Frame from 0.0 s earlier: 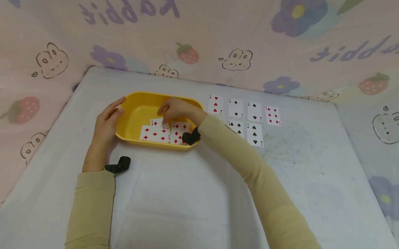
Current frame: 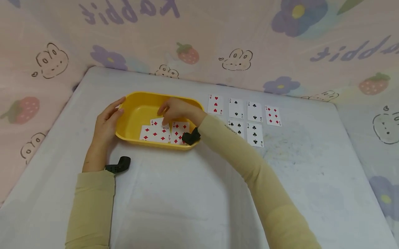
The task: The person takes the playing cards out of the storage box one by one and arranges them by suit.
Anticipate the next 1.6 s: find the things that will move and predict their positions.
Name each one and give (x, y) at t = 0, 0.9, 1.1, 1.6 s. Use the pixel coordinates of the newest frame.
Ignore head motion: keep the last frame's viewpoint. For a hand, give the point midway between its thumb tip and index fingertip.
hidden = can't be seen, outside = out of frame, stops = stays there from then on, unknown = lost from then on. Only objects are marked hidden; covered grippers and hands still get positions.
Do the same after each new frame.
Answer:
four of diamonds card: (160, 127) (163, 129) (163, 128) (175, 115)
right hand: (161, 119) (163, 124) (163, 120) (176, 102)

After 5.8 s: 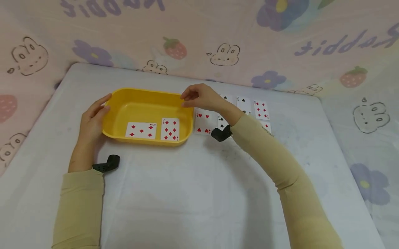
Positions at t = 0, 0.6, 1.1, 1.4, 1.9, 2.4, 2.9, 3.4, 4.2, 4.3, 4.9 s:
eight of diamonds card: (170, 129) (170, 129) (169, 131) (168, 130) (168, 129) (168, 130) (166, 130) (165, 130) (160, 120) (157, 118) (161, 101)
right hand: (183, 102) (164, 111) (164, 119) (166, 123) (163, 127) (167, 126) (168, 123) (165, 128) (156, 113) (153, 109) (160, 89)

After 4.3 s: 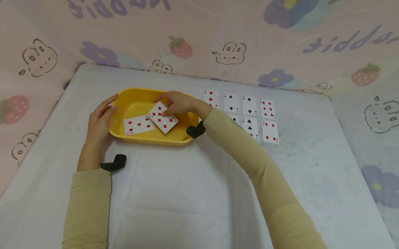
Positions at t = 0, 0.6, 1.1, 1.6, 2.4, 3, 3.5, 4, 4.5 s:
eight of diamonds card: (163, 118) (167, 101) (197, 93) (237, 92) (276, 100) (288, 109) stops
right hand: (158, 109) (165, 89) (198, 83) (240, 83) (283, 91) (297, 102) (294, 108) (295, 108) (282, 96)

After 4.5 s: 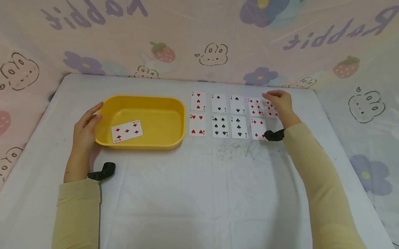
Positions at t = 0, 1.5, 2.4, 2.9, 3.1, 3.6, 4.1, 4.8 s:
five of diamonds card: (127, 131) (127, 131) (127, 131) (127, 131) (127, 132) (127, 132) (132, 128) (140, 106)
right hand: (267, 93) (196, 100) (141, 111) (128, 124) (128, 129) (130, 132) (135, 124) (143, 102)

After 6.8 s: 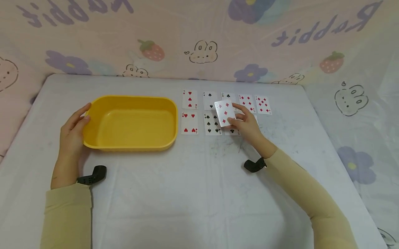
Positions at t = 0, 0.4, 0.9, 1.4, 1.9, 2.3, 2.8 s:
five of diamonds card: (226, 113) (241, 116) (254, 118) (268, 122) (271, 126) stops
right hand: (232, 112) (248, 115) (262, 117) (277, 122) (278, 127) (278, 129) (279, 124)

